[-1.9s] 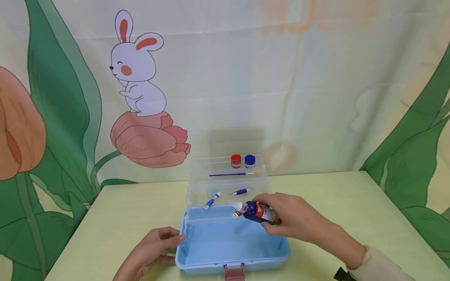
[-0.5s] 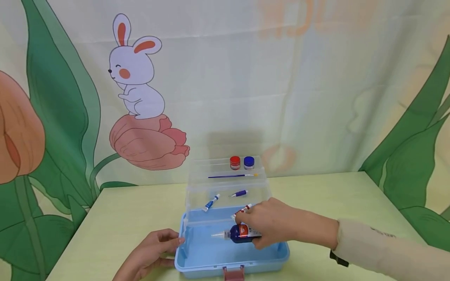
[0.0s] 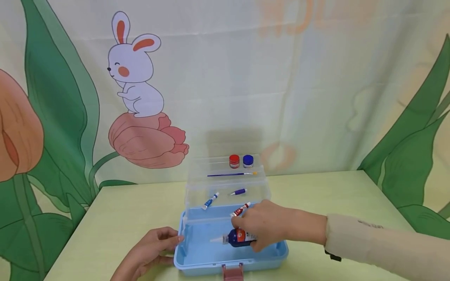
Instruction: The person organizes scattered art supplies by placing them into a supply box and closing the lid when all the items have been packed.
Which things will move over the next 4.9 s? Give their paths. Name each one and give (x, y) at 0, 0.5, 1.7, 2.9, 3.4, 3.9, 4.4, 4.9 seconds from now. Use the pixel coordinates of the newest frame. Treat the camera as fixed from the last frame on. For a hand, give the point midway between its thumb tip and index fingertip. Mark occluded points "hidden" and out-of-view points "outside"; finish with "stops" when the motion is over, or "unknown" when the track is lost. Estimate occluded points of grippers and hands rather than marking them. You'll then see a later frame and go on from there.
blue supply box with clear lid: (230, 229) (230, 229) (230, 229) (230, 229) (230, 229) (230, 229) (234, 227) (242, 220)
left hand: (184, 227) (184, 227) (184, 226) (184, 227) (184, 226) (184, 226) (187, 223) (194, 216)
right hand: (238, 227) (239, 233) (235, 230) (269, 203) (261, 200) (261, 200) (267, 202) (276, 202)

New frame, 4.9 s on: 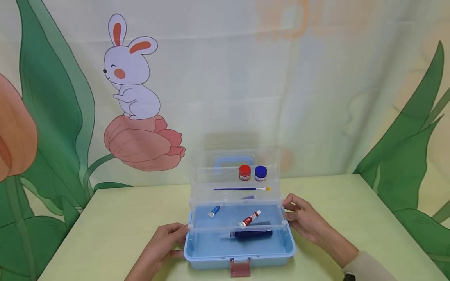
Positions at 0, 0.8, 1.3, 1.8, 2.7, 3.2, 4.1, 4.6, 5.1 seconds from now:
right hand: (272, 205) (273, 203) (273, 202) (275, 204) (275, 205) (281, 197) (275, 195) (237, 268) unknown

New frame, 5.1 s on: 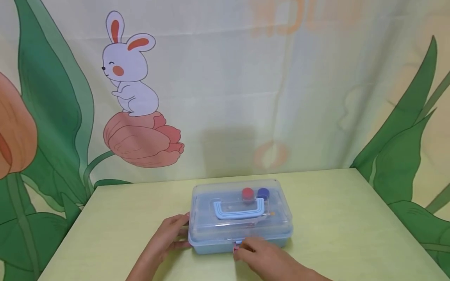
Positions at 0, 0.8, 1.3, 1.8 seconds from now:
blue supply box with clear lid: (240, 217) (241, 204) stops
left hand: (192, 208) (195, 201) (196, 197) (197, 196)

